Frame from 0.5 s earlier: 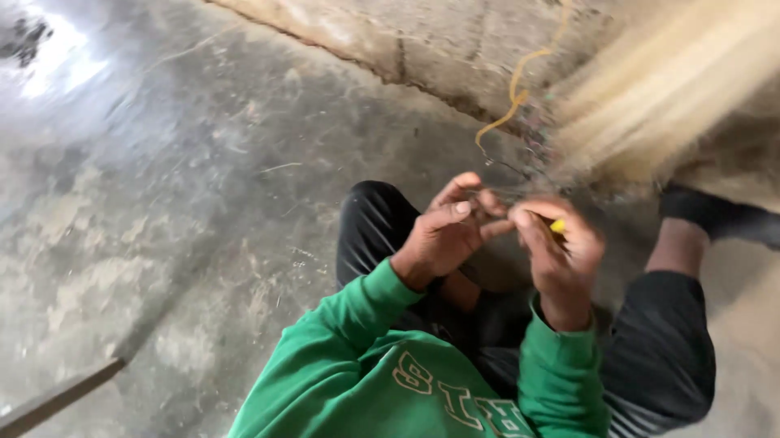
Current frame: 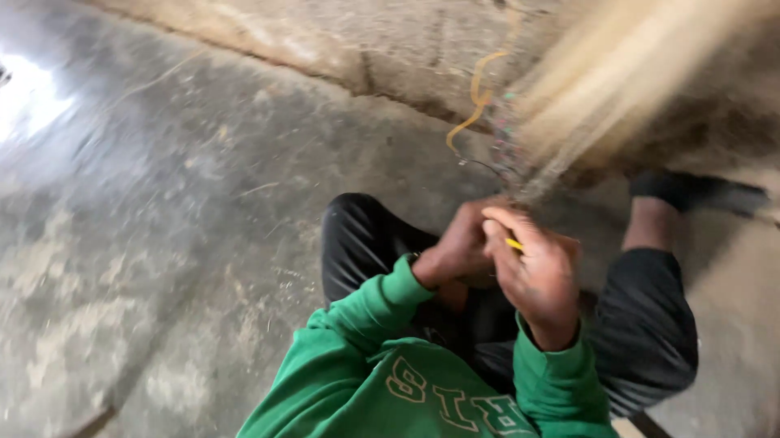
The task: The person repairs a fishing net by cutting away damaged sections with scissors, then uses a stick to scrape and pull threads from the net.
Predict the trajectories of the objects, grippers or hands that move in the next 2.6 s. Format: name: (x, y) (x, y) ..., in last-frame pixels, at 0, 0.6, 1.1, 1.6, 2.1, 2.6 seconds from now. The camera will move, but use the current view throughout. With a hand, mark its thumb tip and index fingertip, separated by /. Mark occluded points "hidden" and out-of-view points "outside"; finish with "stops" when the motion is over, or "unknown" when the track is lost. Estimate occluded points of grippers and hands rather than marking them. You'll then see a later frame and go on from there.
pale fishing net: (597, 91) (613, 105) (606, 104) (609, 100) (603, 101) (611, 100)
small yellow tool: (514, 245) (520, 256) (507, 253) (523, 264) (528, 261) (510, 267)
metal ring: hidden hidden hidden (449, 195) (423, 197) (450, 196)
left hand: (518, 240)/(519, 228) (496, 203)/(491, 221) (511, 231)/(503, 251) (474, 182)/(500, 226) (452, 181)/(478, 173) (494, 177)/(485, 157)
right hand: (489, 222)/(483, 212) (498, 229)/(499, 203) (488, 230)/(500, 200) (501, 236)/(511, 206) (506, 232)/(501, 227) (489, 236)/(485, 231)

